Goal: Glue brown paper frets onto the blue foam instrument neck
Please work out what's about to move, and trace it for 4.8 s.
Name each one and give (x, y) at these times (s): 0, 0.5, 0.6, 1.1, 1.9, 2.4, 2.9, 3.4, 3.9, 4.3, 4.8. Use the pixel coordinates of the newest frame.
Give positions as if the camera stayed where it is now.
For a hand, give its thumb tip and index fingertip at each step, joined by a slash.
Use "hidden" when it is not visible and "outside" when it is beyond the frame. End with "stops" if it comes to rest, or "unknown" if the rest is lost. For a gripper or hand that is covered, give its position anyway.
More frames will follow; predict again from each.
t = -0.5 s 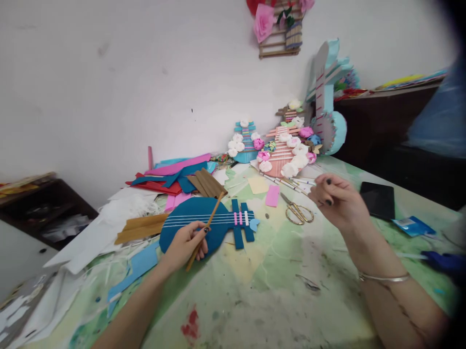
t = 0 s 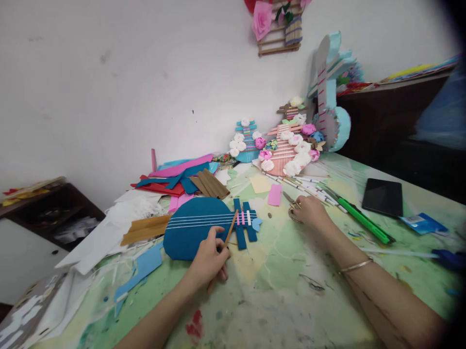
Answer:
gold-handled scissors: (293, 204) (295, 205) (295, 207) (298, 210) (297, 202) (291, 201) (285, 206) (271, 231) (269, 234) stops
long brown paper strip: (224, 249) (229, 246) (230, 251) (231, 257) (228, 264) (229, 262) (230, 262) (231, 252) (234, 256) stops
left hand: (231, 249)/(226, 233) (239, 233)/(225, 228) (239, 232)/(225, 226) (235, 226)/(231, 225) (231, 228)/(230, 230) (231, 226)/(229, 230) (231, 227)/(231, 231) (243, 218)/(241, 221) (249, 222)/(247, 226) stops
right hand: (295, 208)/(297, 205) (295, 209)/(300, 205) (295, 210)/(301, 206) (294, 208)/(298, 213) (287, 200)/(295, 203) (280, 200)/(286, 202) (273, 207)/(277, 210) (261, 236)/(271, 238) (258, 242)/(269, 243) stops

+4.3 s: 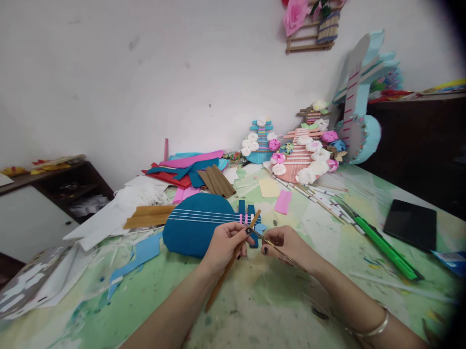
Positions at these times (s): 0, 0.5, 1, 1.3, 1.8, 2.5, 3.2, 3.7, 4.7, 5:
gold-handled scissors: (273, 245) (273, 246) (270, 244) (287, 223) (278, 228) (272, 229) (276, 232) stops
long brown paper strip: (233, 261) (232, 262) (225, 271) (216, 254) (228, 262) (235, 263) (256, 277) (256, 277) (253, 272) (255, 276)
short brown paper fret: hidden hidden hidden (275, 238) hidden hidden (260, 235) stops
left hand: (253, 228)/(250, 233) (253, 228)/(250, 233) (251, 226)/(248, 232) (228, 214)/(227, 214) (244, 226)/(243, 220) (251, 227)/(249, 221) (263, 241)/(260, 231) (263, 244)/(261, 224) (266, 249)/(265, 224) (266, 249)/(263, 224)
right hand: (258, 252)/(271, 254) (256, 252)/(275, 254) (257, 246)/(274, 250) (276, 222)/(281, 228) (276, 237)/(278, 231) (270, 242)/(272, 232) (259, 243)/(268, 231) (259, 244)/(267, 231) (262, 241)/(271, 230) (260, 242)/(271, 232)

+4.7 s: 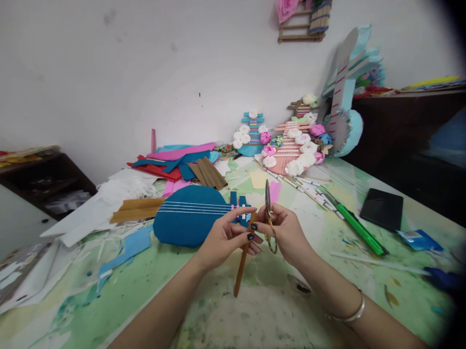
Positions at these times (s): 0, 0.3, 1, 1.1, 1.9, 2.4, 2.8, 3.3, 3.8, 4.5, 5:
gold-handled scissors: (270, 219) (269, 220) (272, 218) (271, 218) (281, 234) (277, 240) (276, 242) (273, 243) (269, 246) (267, 246) (265, 245)
long brown paper strip: (244, 256) (245, 259) (247, 258) (246, 259) (229, 246) (231, 255) (231, 257) (235, 260) (235, 262) (233, 261) (231, 262)
short brown paper fret: (252, 222) (251, 222) (254, 221) (254, 221) (232, 209) (239, 217) (241, 220) (242, 222) stops
left hand: (256, 235)/(255, 212) (256, 235)/(254, 212) (253, 235)/(255, 210) (254, 236)/(255, 210) (233, 219)/(231, 196) (239, 224)/(241, 205) (241, 225)/(244, 209) (244, 229)/(245, 212) (245, 231)/(247, 214) (242, 230)/(244, 214) (242, 233)/(245, 215)
right hand: (253, 227)/(261, 217) (251, 228)/(261, 219) (254, 225)/(263, 217) (254, 225)/(263, 218) (269, 246)/(278, 250) (268, 255)/(276, 257) (266, 256)/(279, 258) (261, 256)/(274, 258) (257, 256)/(269, 256) (254, 256)/(272, 252) (253, 256)/(267, 254)

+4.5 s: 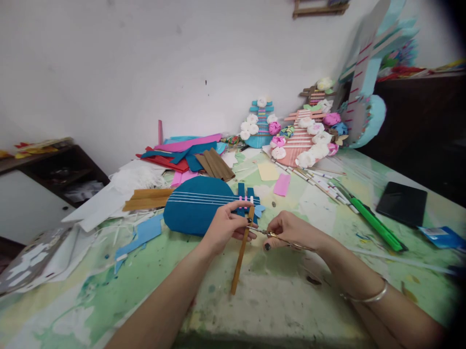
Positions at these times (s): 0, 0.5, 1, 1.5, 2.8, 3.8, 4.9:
gold-handled scissors: (277, 238) (275, 237) (276, 237) (274, 238) (285, 221) (292, 202) (291, 212)
long brown paper strip: (242, 251) (239, 252) (242, 253) (222, 282) stops
left hand: (252, 221)/(253, 205) (251, 224)/(254, 207) (253, 222)/(254, 207) (253, 221)/(254, 207) (223, 257)/(229, 234) (219, 253)/(231, 223) unknown
right hand: (264, 247)/(282, 244) (263, 247)/(277, 246) (263, 247)/(277, 246) (262, 247)/(276, 247) (270, 228)/(286, 229) (287, 211)/(293, 211) (327, 237)/(326, 229)

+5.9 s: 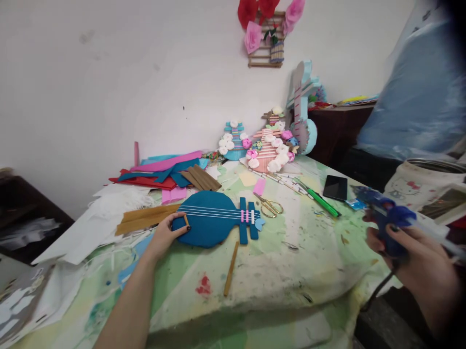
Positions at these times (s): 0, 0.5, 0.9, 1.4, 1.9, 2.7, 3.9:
blue hot glue gun: (386, 217) (267, 175) (254, 188) (251, 193) (252, 190) (252, 190) (254, 192)
short brown paper fret: (186, 221) (195, 210) (241, 214) (239, 218) (242, 220) (244, 221) (224, 212)
left hand: (191, 225)/(186, 214) (197, 218)/(192, 200) (242, 222)/(239, 206) (238, 228)/(239, 211) (242, 232)/(241, 211) (247, 237)/(242, 210) (228, 220)/(221, 202)
right hand: (382, 224)/(373, 222) (259, 192)/(260, 190) (243, 211)/(246, 205) (240, 219)/(245, 215) (242, 217)/(245, 211) (244, 218)/(247, 210) (250, 207)/(248, 213)

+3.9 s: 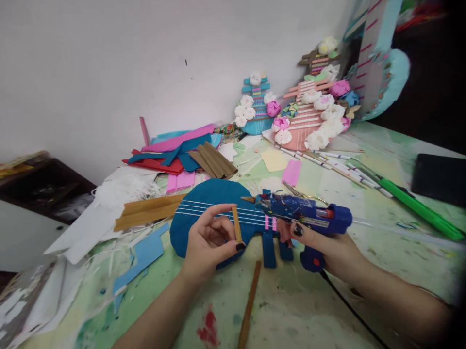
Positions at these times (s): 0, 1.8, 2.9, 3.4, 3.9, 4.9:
blue hot glue gun: (307, 215) (301, 230) (302, 228) (303, 222) (302, 228) (310, 216)
right hand: (286, 227)/(279, 232) (283, 245)/(271, 238) (283, 250)/(266, 231) (284, 236)/(272, 232) (284, 248)/(272, 235) (311, 223)/(311, 246)

